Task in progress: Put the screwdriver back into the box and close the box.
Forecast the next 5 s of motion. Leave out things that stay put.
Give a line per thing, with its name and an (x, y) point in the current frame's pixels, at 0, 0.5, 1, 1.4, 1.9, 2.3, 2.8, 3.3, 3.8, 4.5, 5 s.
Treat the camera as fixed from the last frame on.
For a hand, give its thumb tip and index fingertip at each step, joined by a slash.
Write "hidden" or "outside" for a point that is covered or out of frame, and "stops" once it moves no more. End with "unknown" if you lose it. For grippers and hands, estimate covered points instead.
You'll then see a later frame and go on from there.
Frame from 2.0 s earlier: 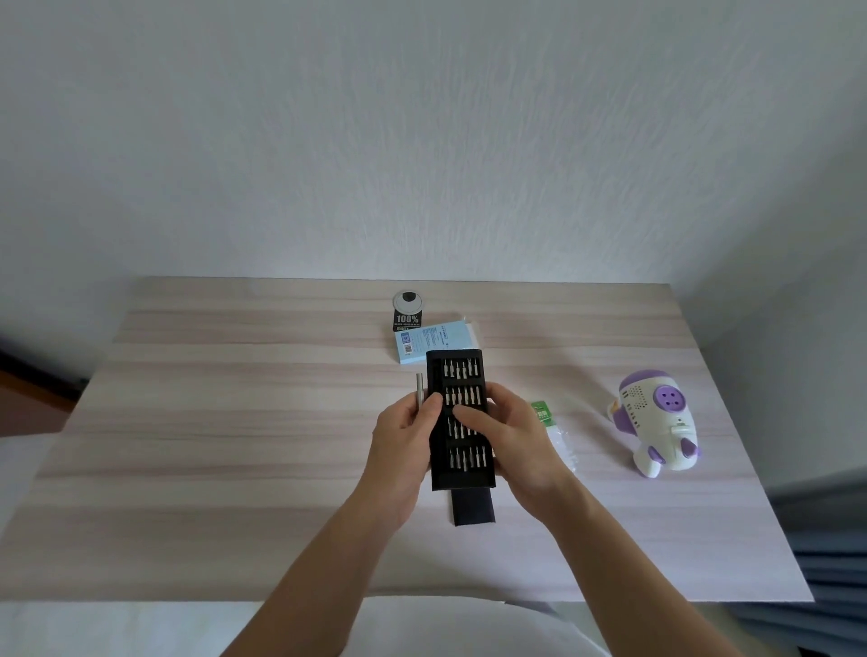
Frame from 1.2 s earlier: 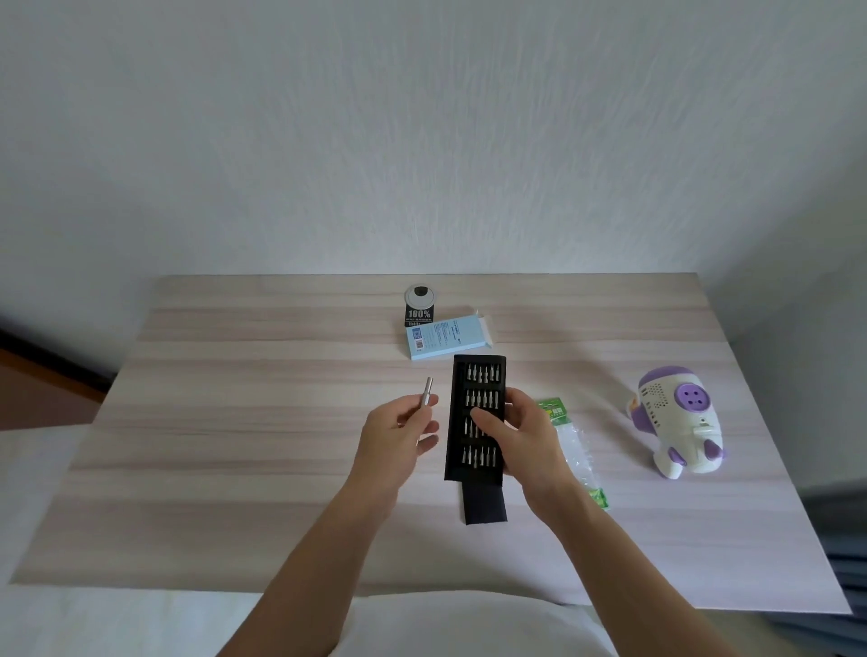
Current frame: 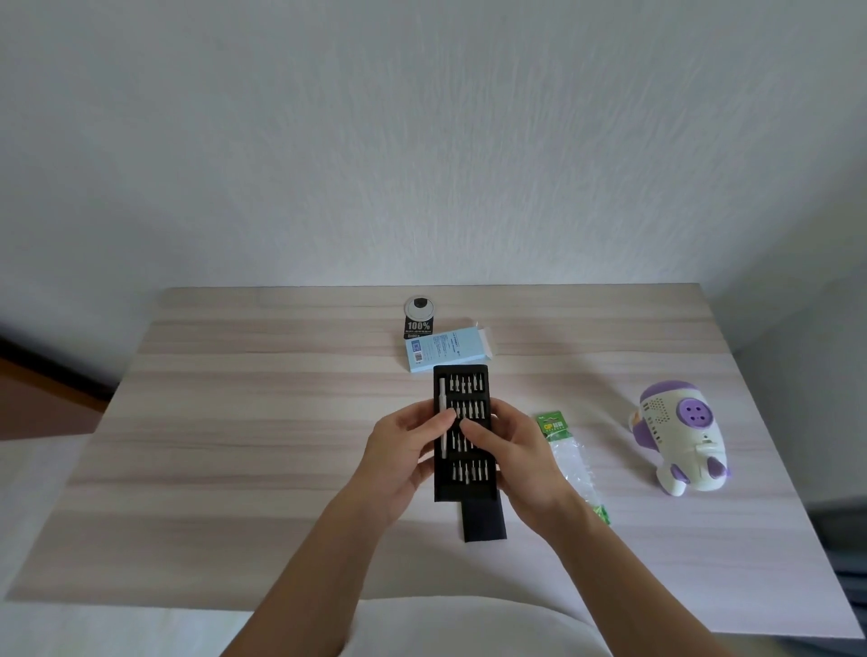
silver screwdriver handle: (443, 417) (437, 430) (386, 463) (360, 472) (361, 462) (361, 469) (365, 474) (368, 459) (420, 388) hidden hidden
black screwdriver bit tray: (465, 432) (459, 438) (405, 468) (375, 476) (376, 467) (378, 472) (382, 477) (386, 464) (438, 388) (479, 389) (482, 405)
black rectangular case sleeve: (484, 515) (484, 515) (484, 515) (474, 485) (470, 485) (467, 483) (475, 475) (474, 471) (469, 444) (508, 475) (501, 504)
left hand: (455, 418)/(460, 406) (446, 427)/(452, 412) (394, 465)/(400, 458) (369, 476)/(371, 468) (368, 467)/(372, 459) (368, 473)/(372, 465) (374, 477)/(376, 469) (376, 461)/(386, 453) (425, 389)/(445, 373) (493, 433)/(492, 398) (487, 453)/(493, 430)
right hand: (463, 426)/(458, 407) (457, 432)/(451, 412) (464, 450)/(473, 454) (457, 499)/(502, 481) (454, 498)/(497, 487) (453, 499)/(495, 481) (465, 495)/(495, 470) (475, 472)/(481, 465) (475, 435)/(483, 404) (503, 466)/(523, 421) (515, 473)/(520, 512)

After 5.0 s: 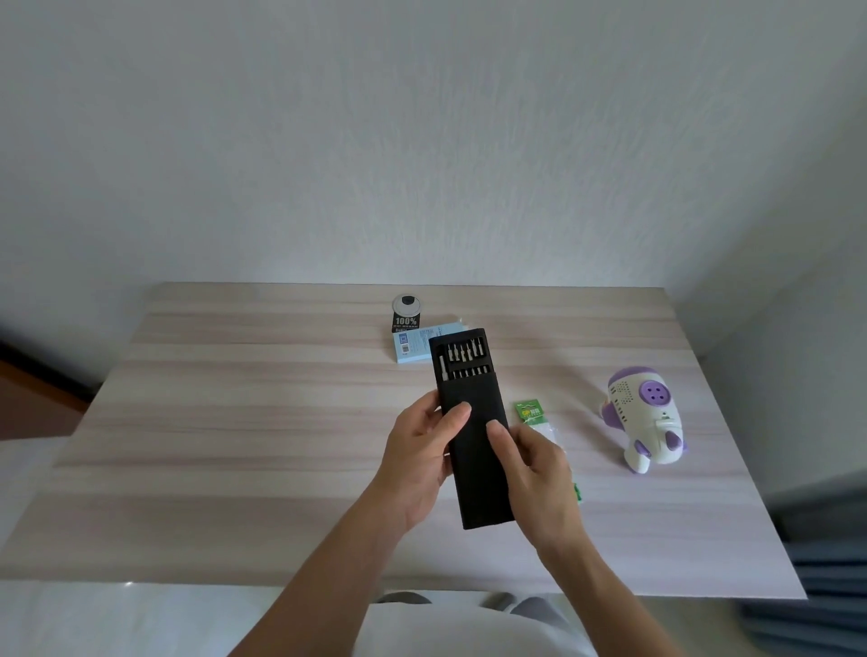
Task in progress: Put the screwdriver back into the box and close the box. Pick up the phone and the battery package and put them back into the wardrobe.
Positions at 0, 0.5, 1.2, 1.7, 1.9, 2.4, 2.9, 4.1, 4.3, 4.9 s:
black screwdriver bit tray: (463, 368) (449, 361) (471, 321) (466, 314) (476, 315) hidden hidden hidden hidden hidden
black rectangular case sleeve: (478, 450) (466, 445) (474, 397) (486, 388) (498, 388) (494, 394) (465, 426) (463, 479) (462, 472) (448, 421)
green and clear battery package: (545, 436) (545, 436) (545, 436) (545, 436) (545, 436) (545, 436) (545, 436) (558, 450) (558, 436) (534, 393)
left hand: (467, 409)/(473, 392) (461, 409)/(462, 394) (476, 371)/(467, 359) (485, 353)/(464, 299) (495, 350)/(475, 310) (493, 370)/(471, 333) (466, 407)/(468, 402) (467, 464)/(461, 460) (462, 454)/(462, 453) (457, 407)/(451, 399)
right hand: (491, 423)/(496, 464) (477, 430)/(493, 471) (477, 430)/(482, 435) (492, 401)/(500, 369) (516, 390)/(517, 351) (524, 392)/(514, 366) (526, 427)/(522, 427) (550, 474)/(556, 482) (548, 455)/(545, 454) (522, 411)/(520, 407)

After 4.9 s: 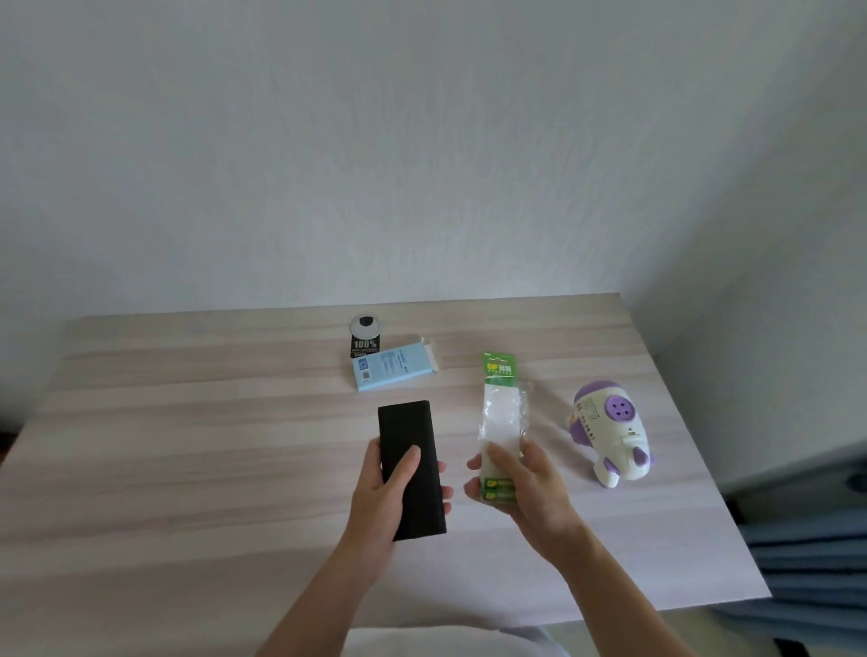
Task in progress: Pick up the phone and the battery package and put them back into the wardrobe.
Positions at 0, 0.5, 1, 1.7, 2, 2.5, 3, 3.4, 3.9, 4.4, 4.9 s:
black rectangular case sleeve: (412, 469) (379, 482) (346, 518) outside outside outside outside hidden hidden hidden hidden
green and clear battery package: (501, 427) (325, 467) (378, 548) outside hidden hidden hidden hidden hidden hidden hidden
left hand: (422, 452)/(414, 441) (387, 462)/(387, 452) (346, 496)/(348, 482) outside outside outside unknown
right hand: (490, 448)/(488, 441) (449, 468)/(447, 460) (423, 469)/(418, 468) outside outside outside outside outside unknown

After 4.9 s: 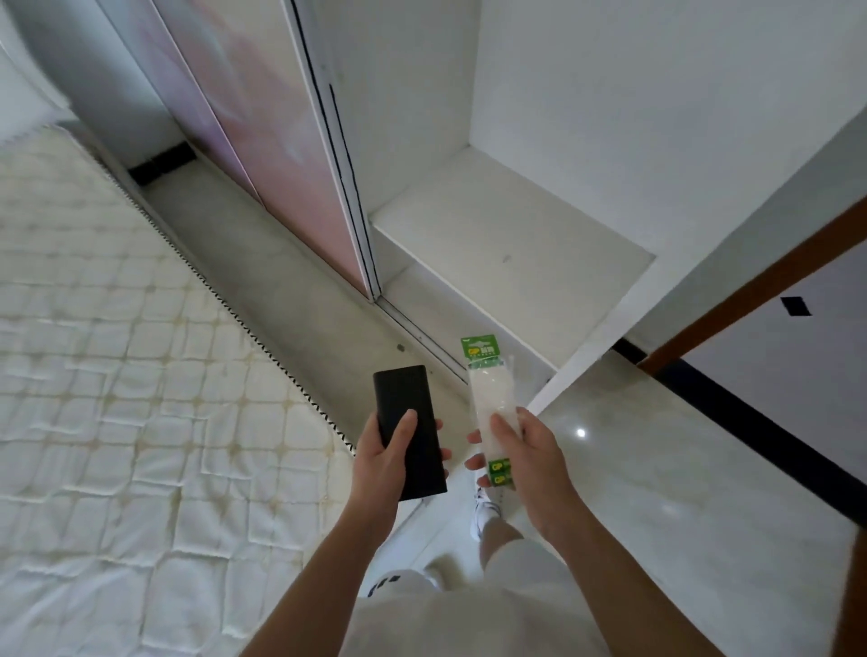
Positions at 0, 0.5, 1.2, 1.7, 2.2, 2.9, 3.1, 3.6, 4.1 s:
black rectangular case sleeve: (410, 432) (438, 289) (362, 183) (356, 148) (404, 160) (435, 192) (438, 197) (462, 210) (467, 208)
green and clear battery package: (493, 409) (496, 268) (419, 176) (418, 158) (458, 173) (479, 202) (483, 205) (495, 216) (499, 214)
left hand: (412, 415)/(412, 408) (439, 272)/(435, 274) (365, 168)/(363, 171) (360, 134)/(364, 140) (410, 154)/(412, 153) (439, 188)/(440, 190) (442, 194)/(442, 195) (467, 205)/(462, 207) (469, 202)/(460, 200)
right hand: (495, 418)/(485, 416) (498, 274)/(488, 282) (420, 180)/(414, 188) (413, 162)/(411, 176) (452, 174)/(451, 185) (476, 202)/(473, 208) (480, 206)/(477, 210) (493, 216)/(494, 224) (497, 216)/(506, 220)

